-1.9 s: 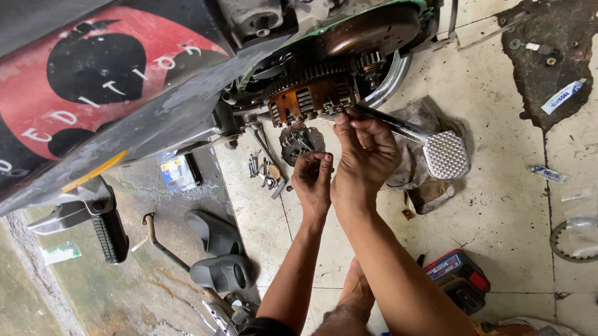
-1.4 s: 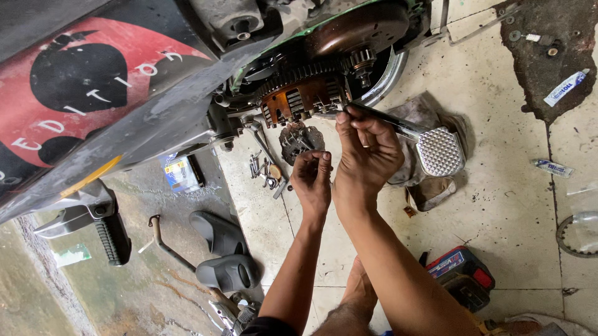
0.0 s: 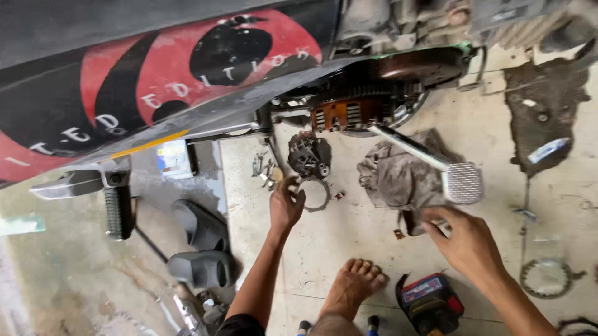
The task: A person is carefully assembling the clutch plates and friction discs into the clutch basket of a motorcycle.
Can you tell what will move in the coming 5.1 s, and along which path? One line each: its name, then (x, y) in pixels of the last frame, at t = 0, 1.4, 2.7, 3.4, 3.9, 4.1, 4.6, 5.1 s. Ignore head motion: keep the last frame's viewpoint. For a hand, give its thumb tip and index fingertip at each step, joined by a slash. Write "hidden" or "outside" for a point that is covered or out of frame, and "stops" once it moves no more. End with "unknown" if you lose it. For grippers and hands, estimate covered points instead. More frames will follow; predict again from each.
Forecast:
toothed steel clutch plate: (546, 278) (533, 248) (337, 134) (333, 132) (331, 135) hidden hidden hidden
tabbed clutch friction disc: (313, 194) (373, 223) (361, 219) (361, 219) (361, 219) (361, 219) (374, 223) (343, 178)
left hand: (300, 194)/(295, 181) (356, 221)/(355, 207) (317, 142)/(305, 142) (309, 137)/(301, 143) (312, 145)/(297, 146) (343, 198)/(337, 189) (363, 234)/(368, 207) (345, 194)/(316, 176)
right hand: (425, 232)/(425, 220) (568, 278)/(587, 263) (376, 132)/(379, 129) (380, 126)/(375, 127) (367, 140)/(376, 132) (390, 218)/(374, 206) (422, 256)/(418, 241) (379, 181)/(375, 166)

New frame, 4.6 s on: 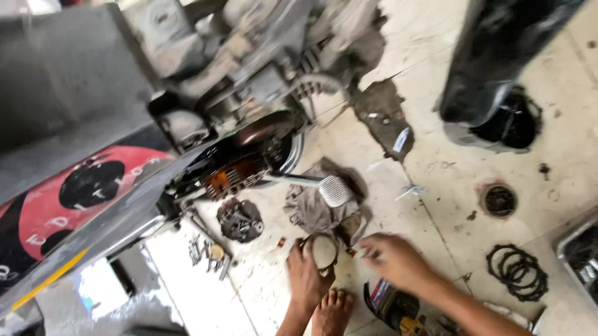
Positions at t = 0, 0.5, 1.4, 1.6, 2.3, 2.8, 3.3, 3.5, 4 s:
tabbed clutch friction disc: (320, 252) (257, 227) (229, 200) (232, 199) (229, 198) (232, 195) (241, 191) (243, 191) (236, 190)
left hand: (319, 267)/(312, 240) (272, 239)/(240, 235) (230, 206)/(228, 213) (231, 206)/(230, 213) (230, 207)/(228, 218) (231, 204)/(224, 207) (238, 199)/(255, 195) (241, 199)/(255, 197) (235, 192)/(256, 185)
right hand: (363, 262)/(356, 251) (290, 217)/(281, 207) (260, 191)/(253, 192) (268, 193)/(257, 191) (261, 189)/(257, 191) (266, 187)/(259, 189) (262, 186)/(257, 187) (267, 186)/(257, 189) (254, 185)/(248, 173)

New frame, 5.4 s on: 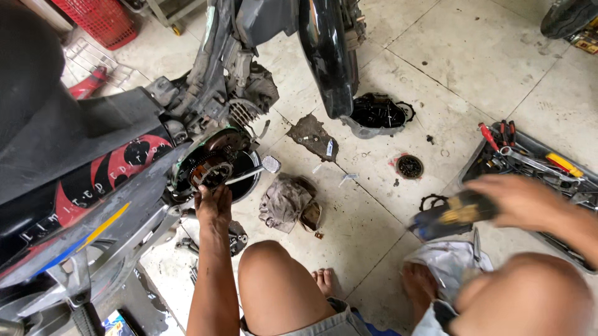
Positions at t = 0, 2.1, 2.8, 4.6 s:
left hand: (202, 189)/(203, 193) (208, 190)/(210, 198) (209, 183)/(211, 190) (229, 210)/(223, 195)
right hand: (494, 229)/(462, 192) (353, 139)/(347, 123) (237, 186)/(242, 184) (397, 170)/(408, 164)

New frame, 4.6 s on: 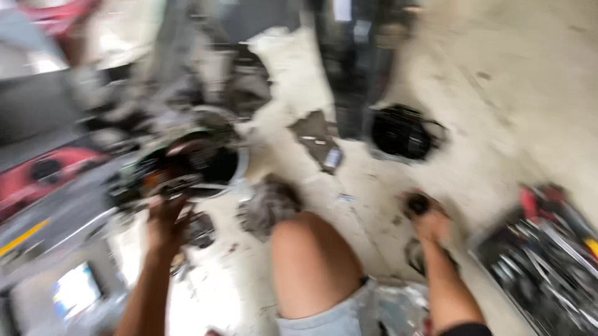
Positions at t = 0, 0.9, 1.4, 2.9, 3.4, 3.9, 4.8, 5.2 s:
round clutch pressure plate: (416, 203) (251, 214) (238, 219) (227, 202) (229, 198) (230, 195) (208, 190) (208, 190)
clear plastic bag with red print: hidden (277, 195) (266, 210) (250, 244) stops
left hand: (196, 211)/(193, 194) (177, 191)/(187, 190) (182, 184)/(190, 184) (173, 185)/(184, 184) (173, 185)/(184, 185) (171, 185)/(182, 185) (176, 186)/(185, 186) (176, 187)/(185, 188)
right hand: (411, 210)/(426, 207) (257, 214)/(251, 196) (246, 231)/(247, 208) (238, 204)/(233, 207) (248, 193)/(235, 196) (254, 200)/(247, 196) (189, 195)/(232, 177) (185, 195)/(231, 175)

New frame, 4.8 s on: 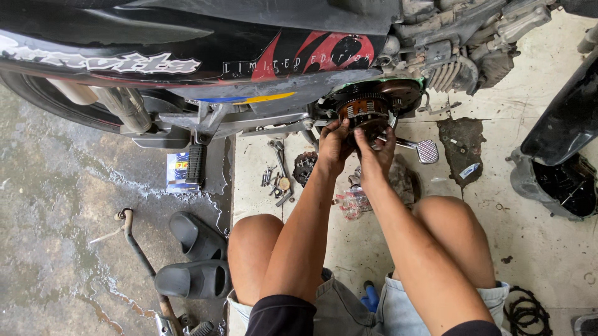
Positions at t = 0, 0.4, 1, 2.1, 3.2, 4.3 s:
round clutch pressure plate: (369, 133) (368, 133) (367, 135) (368, 127) (374, 122) (362, 126)
left hand: (349, 116)/(342, 122) (349, 117)/(341, 123) (351, 122)/(343, 125) (347, 124)/(349, 98) (359, 125)/(359, 104) (348, 132)/(342, 106)
right hand: (358, 130)/(390, 132) (349, 128)/(392, 130) (349, 127)/(389, 130) (348, 120)/(381, 124) (427, 213)/(428, 204) (540, 211)/(528, 225)

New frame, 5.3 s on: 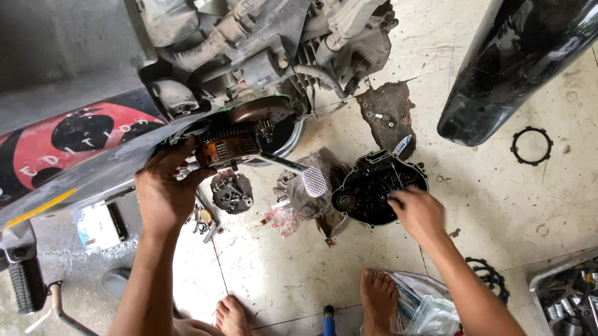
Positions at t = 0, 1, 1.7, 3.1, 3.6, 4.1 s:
small metal bolt: hidden (312, 223) (249, 168) (249, 166) (250, 166) (255, 163)
left hand: (215, 173)/(192, 144) (216, 173)/(201, 140) (214, 182)/(210, 153) stops
right hand: (389, 207)/(391, 202) (320, 237)/(320, 220) (250, 173)/(261, 171) (253, 169)/(250, 176) (255, 170)/(254, 180) (261, 168)/(253, 171)

